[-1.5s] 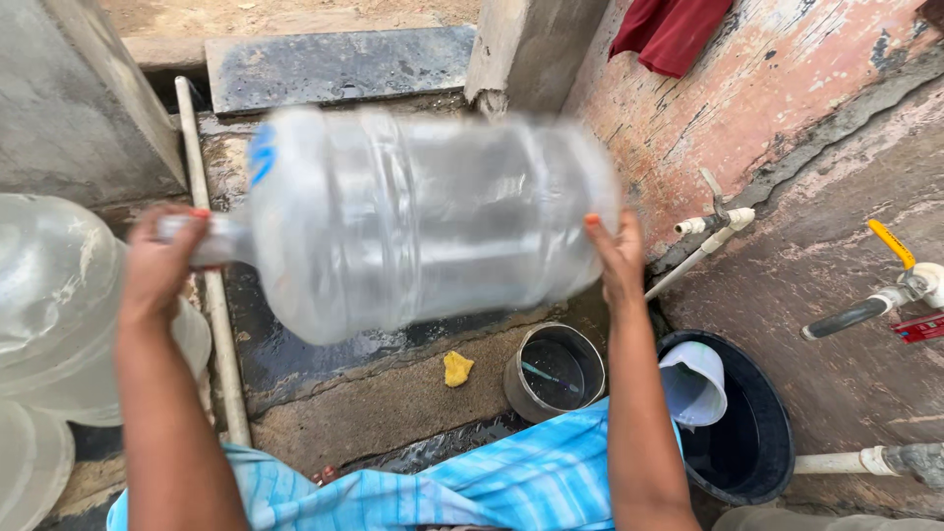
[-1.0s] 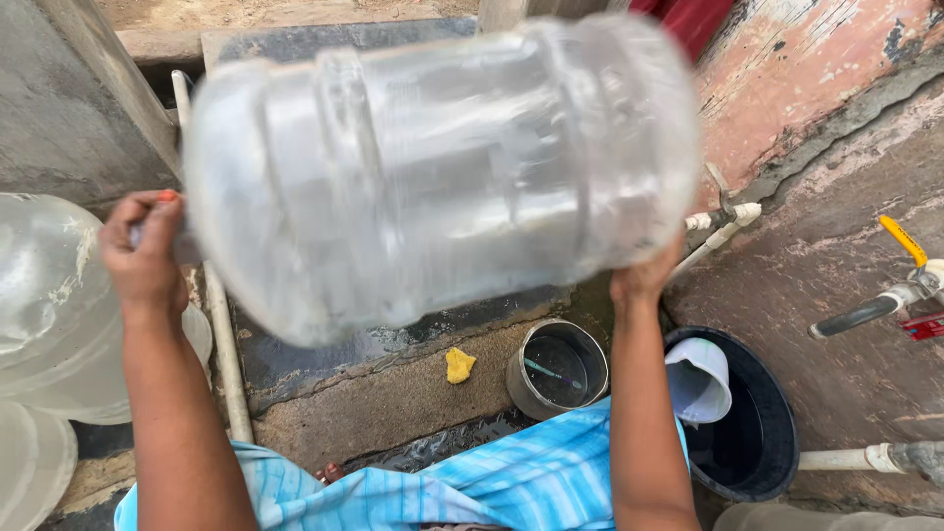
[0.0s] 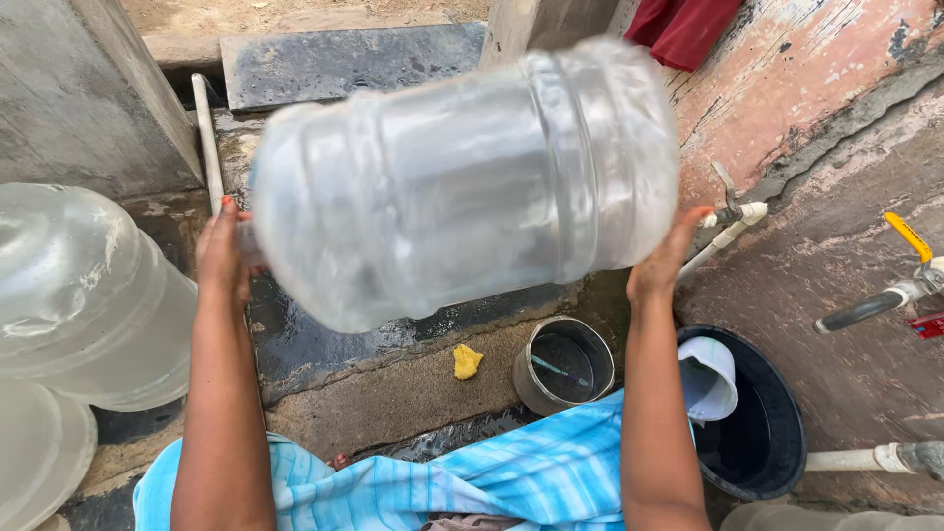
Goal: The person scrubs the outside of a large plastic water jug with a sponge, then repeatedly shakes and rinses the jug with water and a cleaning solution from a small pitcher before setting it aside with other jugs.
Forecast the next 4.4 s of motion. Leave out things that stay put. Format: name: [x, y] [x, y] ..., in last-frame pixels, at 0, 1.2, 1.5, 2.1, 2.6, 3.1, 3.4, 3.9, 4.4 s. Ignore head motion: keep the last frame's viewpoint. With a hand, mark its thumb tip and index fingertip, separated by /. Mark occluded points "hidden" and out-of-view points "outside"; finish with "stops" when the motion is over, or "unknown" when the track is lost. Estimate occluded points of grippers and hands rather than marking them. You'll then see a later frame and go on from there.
large clear plastic water jug with blue lettering: [460, 189] [439, 258] [438, 207] [391, 190] [345, 285] [348, 230] [373, 134] [381, 257] [396, 147]
left hand: [226, 199]/[243, 211] [261, 215]/[263, 253] [228, 197]/[218, 196] [105, 188]/[77, 174] [404, 212]/[370, 177] [231, 180]/[221, 179] [91, 214]/[79, 158] [251, 187]/[186, 195] [242, 232]/[147, 116]
right hand: [698, 214]/[668, 187] [592, 223]/[595, 230] [621, 224]/[618, 210] [600, 233]/[577, 228] [432, 292]/[458, 242] [348, 186]/[371, 156] [680, 136]/[688, 114] [556, 260]/[547, 286] [625, 194]/[600, 184]

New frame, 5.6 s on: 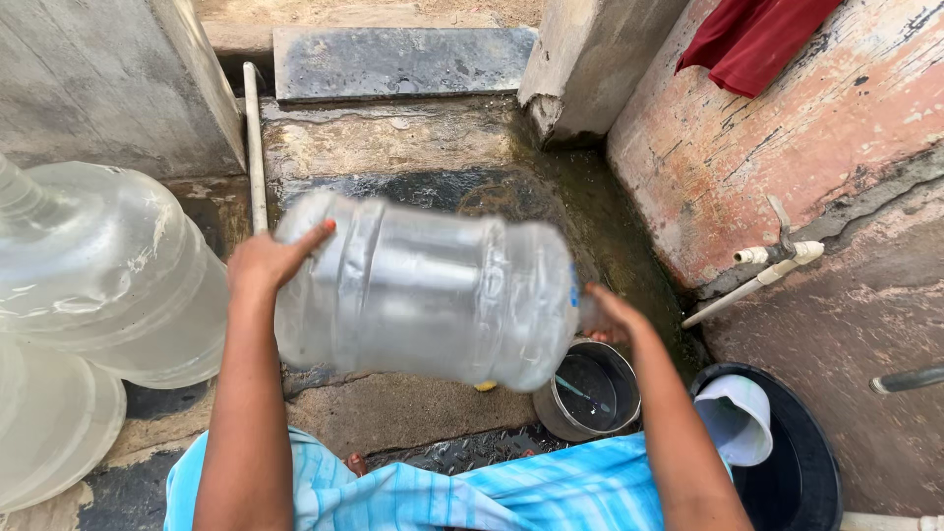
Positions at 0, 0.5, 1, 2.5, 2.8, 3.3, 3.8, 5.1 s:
large clear plastic water jug with blue lettering: [428, 291] [452, 177] [431, 306] [437, 176] [433, 311] [439, 182] [434, 315] [438, 178]
left hand: [333, 229]/[284, 252] [232, 325]/[166, 160] [332, 229]/[281, 256] [271, 294]/[212, 194] [340, 245]/[285, 270] [259, 304]/[165, 179] [333, 251]/[287, 287] [210, 285]/[191, 194]
right hand: [589, 286]/[580, 322] [743, 227]/[690, 207] [590, 292]/[578, 326] [688, 221]/[658, 218] [594, 288]/[584, 313] [726, 220]/[682, 205] [601, 283]/[594, 315] [744, 240]/[708, 221]

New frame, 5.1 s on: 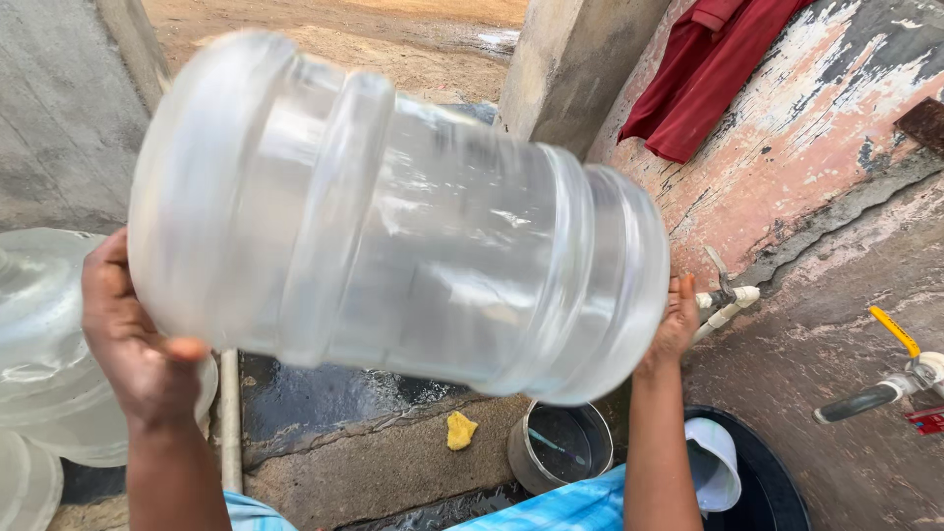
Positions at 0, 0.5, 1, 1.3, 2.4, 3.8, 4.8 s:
large clear plastic water jug with blue lettering: [398, 229] [413, 382] [443, 247] [422, 320] [405, 383] [408, 230] [422, 231]
left hand: [176, 332]/[163, 249] [316, 313]/[259, 331] [250, 393]/[188, 266] [311, 272]/[260, 269] [316, 308]/[266, 335] [211, 391]/[156, 270] [232, 374]/[185, 249]
right hand: [684, 277]/[651, 261] [563, 343]/[569, 380] [702, 276]/[670, 260] [600, 307]/[580, 341] [551, 342]/[543, 377] [686, 273]/[636, 270] [674, 281]/[637, 272]

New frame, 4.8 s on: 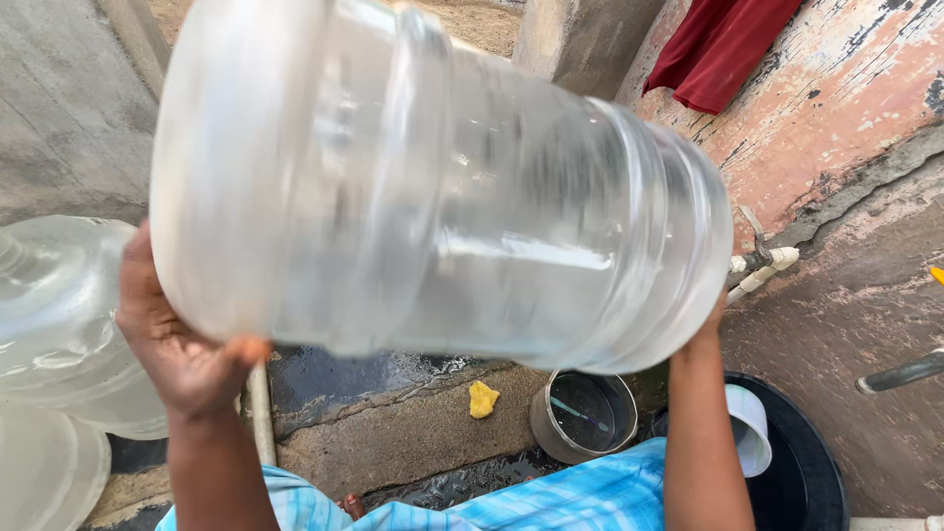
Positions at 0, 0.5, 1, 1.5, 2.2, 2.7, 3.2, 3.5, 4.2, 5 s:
large clear plastic water jug with blue lettering: [435, 195] [432, 340] [434, 196] [434, 341] [449, 189] [424, 257] [453, 208] [428, 343] [433, 223] [414, 224]
left hand: [240, 349]/[184, 220] [329, 276]/[278, 310] [283, 392]/[138, 264] [342, 288]/[294, 317] [274, 339]/[209, 232] [254, 266]/[242, 241] [303, 300]/[249, 219] [328, 281]/[275, 306] [293, 270]/[240, 216] [261, 367]/[174, 248]
right hand: [707, 241]/[666, 232] [593, 291]/[588, 337] [713, 242]/[675, 225] [598, 297]/[592, 330] [714, 239]/[660, 232] [635, 253]/[620, 261] [690, 235]/[643, 235] [595, 293]/[591, 335] [659, 240]/[632, 241] [728, 228]/[674, 209]

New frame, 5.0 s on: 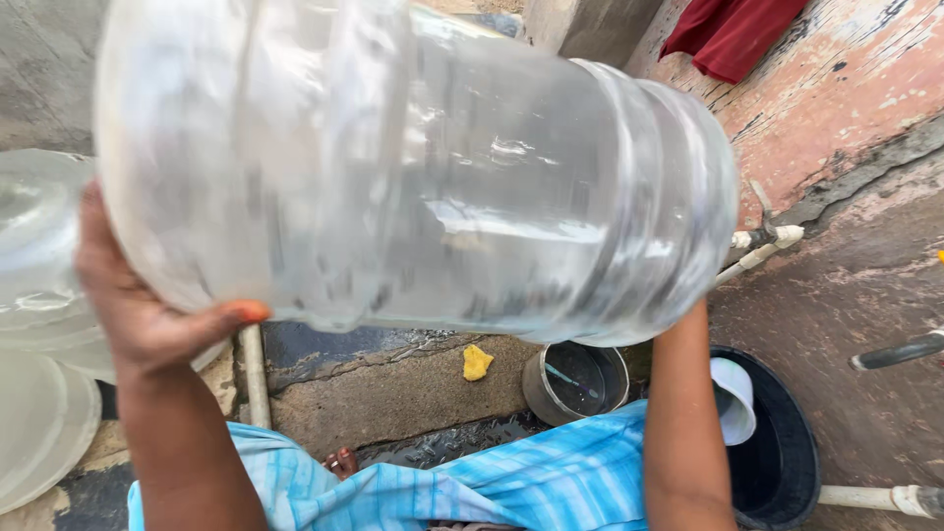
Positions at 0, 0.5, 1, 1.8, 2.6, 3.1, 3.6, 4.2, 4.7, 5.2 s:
large clear plastic water jug with blue lettering: [413, 174] [398, 300] [410, 169] [384, 133] [471, 168] [633, 128] [843, 203] [810, 246] [767, 242] [772, 210]
left hand: [242, 315]/[141, 176] [284, 233]/[235, 259] [245, 261]/[138, 159] [180, 256]/[115, 166] [387, 91]/[337, 40] unknown
right hand: [735, 201]/[680, 179] [579, 256]/[563, 291] [693, 213]/[666, 187] [705, 198]/[671, 180] [570, 279]/[546, 265] [585, 266]/[565, 249] [635, 297]/[617, 276] [677, 319]/[661, 294] [634, 325]/[621, 308] [671, 309]/[656, 286]

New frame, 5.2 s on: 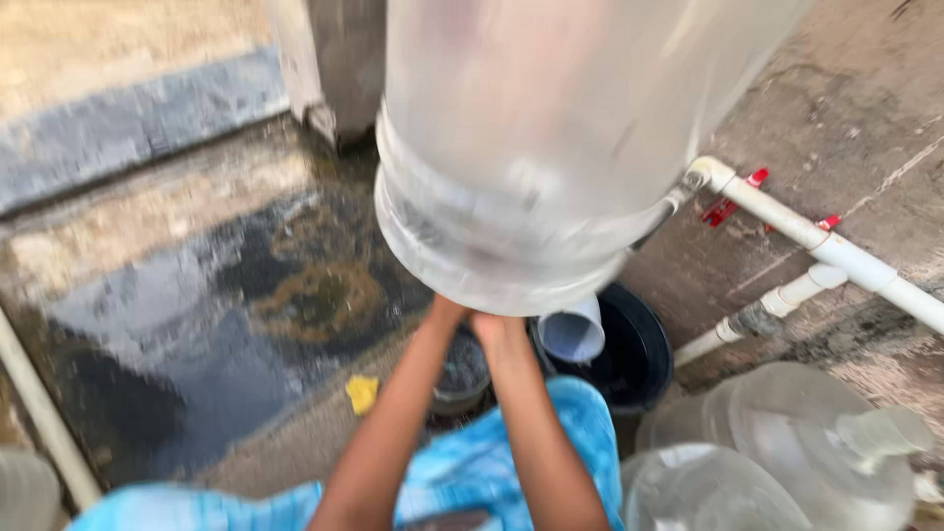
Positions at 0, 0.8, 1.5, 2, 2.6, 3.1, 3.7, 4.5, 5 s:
large clear plastic water jug with blue lettering: [553, 133] [499, 123] [522, 143] [476, 99] [540, 135] [518, 157] [522, 119] [558, 123] [591, 167]
left hand: [497, 265]/[478, 240] [482, 273]/[465, 256] [484, 267]/[468, 251] [488, 261]/[473, 242] [479, 275]/[467, 262] [494, 274]/[483, 261] [501, 250]/[487, 233] [496, 255]/[481, 239] [499, 269]/[489, 255]
right hand: [505, 254]/[487, 237] [489, 232]/[475, 216] [485, 265]/[473, 253] [471, 246]/[459, 234] [482, 250]/[466, 237] [500, 256]/[487, 244] [523, 246]/[498, 226] [513, 244]/[482, 228] [519, 251]/[487, 235]

